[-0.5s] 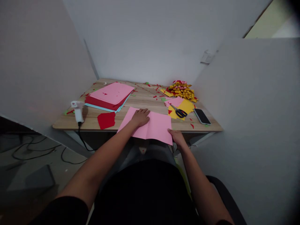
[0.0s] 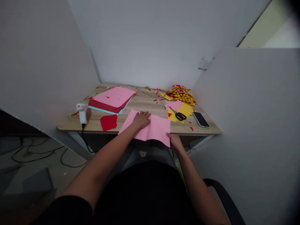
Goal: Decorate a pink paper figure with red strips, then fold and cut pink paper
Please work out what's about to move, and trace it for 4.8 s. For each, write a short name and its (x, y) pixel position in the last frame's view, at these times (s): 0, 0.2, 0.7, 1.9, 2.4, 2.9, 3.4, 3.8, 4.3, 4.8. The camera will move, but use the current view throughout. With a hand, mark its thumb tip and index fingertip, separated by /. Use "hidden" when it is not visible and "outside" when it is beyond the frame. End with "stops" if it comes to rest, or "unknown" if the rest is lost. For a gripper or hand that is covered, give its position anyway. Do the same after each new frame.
pink paper half-sheet: (135, 125) (134, 126) (135, 125) (135, 126) (136, 124) (136, 124) (136, 123) (138, 119) stops
pink paper half-sheet: (159, 130) (159, 131) (159, 130) (160, 131) (161, 130) (161, 128) (170, 121) (161, 104) (154, 109) (162, 111)
left hand: (150, 122)/(150, 116) (150, 122)/(150, 116) (150, 121)/(150, 115) (150, 122)/(150, 115) (150, 118)/(149, 112) (149, 123)/(148, 116) (147, 123)/(148, 117) (142, 118)/(140, 114) (148, 149)/(142, 139) (145, 148)/(140, 134)
right hand: (166, 131)/(166, 131) (167, 129)/(168, 130) (168, 127)/(170, 126) (166, 135)/(167, 135) (169, 135)/(169, 141) (168, 134)/(169, 139) (176, 130)/(175, 135) (166, 114)/(164, 120) (160, 113)/(161, 112) unknown

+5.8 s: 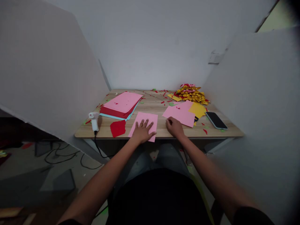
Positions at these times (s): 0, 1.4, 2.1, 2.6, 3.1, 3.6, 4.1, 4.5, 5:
pink paper half-sheet: (144, 126) (148, 122) (148, 123) (155, 122) (156, 116) (156, 122) (156, 124) (157, 123) (164, 124)
pink paper half-sheet: (180, 116) (180, 81) (134, 107) stops
left hand: (156, 133)/(153, 123) (149, 125)/(153, 123) (151, 126)/(156, 124) (153, 123)/(154, 116) (145, 107)/(144, 110) (157, 134)/(161, 130) (153, 128)/(151, 123) (146, 130)/(151, 126) (152, 133)/(156, 130)
right hand: (166, 121)/(167, 121) (175, 80)/(174, 79) (152, 112)/(152, 108) (162, 115)/(163, 116) (166, 111)/(167, 114) (175, 125)/(171, 122) (166, 126)/(168, 130) (173, 127)/(171, 126) (172, 132)/(166, 130)

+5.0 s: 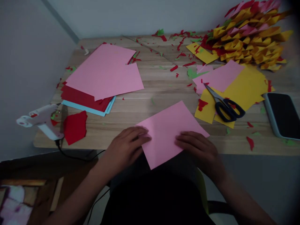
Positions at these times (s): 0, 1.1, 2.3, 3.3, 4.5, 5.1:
pink paper half-sheet: (168, 133) (169, 125) stops
left hand: (145, 147)/(153, 142) (161, 145)/(164, 131) (159, 153)/(167, 137) (161, 150)/(169, 134) (155, 153)/(161, 137) (147, 152)/(154, 137)
right hand: (182, 147)/(172, 143) (170, 120)/(174, 127) (170, 118)/(176, 127) stops

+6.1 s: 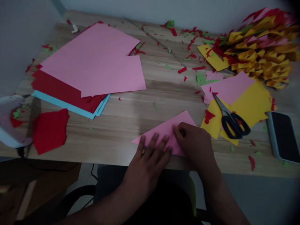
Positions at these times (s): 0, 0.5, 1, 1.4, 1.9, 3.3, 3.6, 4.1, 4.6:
pink paper half-sheet: (172, 135) (171, 134) (173, 133) (176, 135) (177, 134) (181, 142) (181, 141) (179, 142) (165, 133)
left hand: (160, 164)/(171, 148) (162, 163)/(177, 147) (158, 160)/(177, 146) (163, 162)/(173, 145) (149, 161)/(167, 146) (157, 168)/(165, 153) (156, 168)/(165, 156) (136, 167)/(150, 153) (145, 167)/(155, 149)
right hand: (174, 127)/(178, 138) (174, 126)/(176, 135) (174, 125)/(176, 132) (159, 173)/(162, 150) (169, 166)/(174, 148) (169, 152)/(165, 137) (171, 152)/(167, 132) (174, 176)/(170, 158) (168, 165)/(162, 150)

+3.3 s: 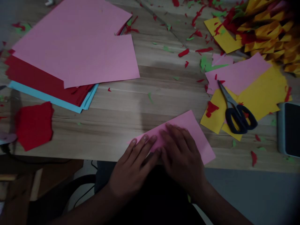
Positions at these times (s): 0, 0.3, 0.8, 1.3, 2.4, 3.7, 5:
pink paper half-sheet: (177, 137) (178, 137) (176, 137) (160, 129) (139, 127) (142, 116) (150, 121)
left hand: (151, 164)/(160, 149) (150, 164)/(160, 151) (130, 162)/(144, 149) (140, 162)/(149, 145) (144, 154)/(143, 144) (155, 159)/(159, 145) (164, 134)/(166, 117)
right hand: (164, 148)/(160, 132) (166, 148)/(162, 127) (169, 171)/(166, 154) (163, 161)/(157, 146) (161, 154)/(160, 143) (163, 100)/(169, 92) (161, 114)/(167, 105)

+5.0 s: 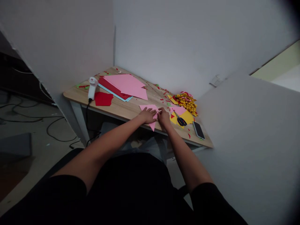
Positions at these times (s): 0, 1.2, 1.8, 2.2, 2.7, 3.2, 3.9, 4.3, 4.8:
right hand: (156, 112)/(158, 110) (157, 112)/(159, 108) (159, 120)/(160, 117) (157, 113)/(159, 111) (157, 109)/(159, 106) (158, 118)/(160, 114) (158, 113)/(160, 110) (156, 110)/(157, 107) (161, 116)/(160, 111)

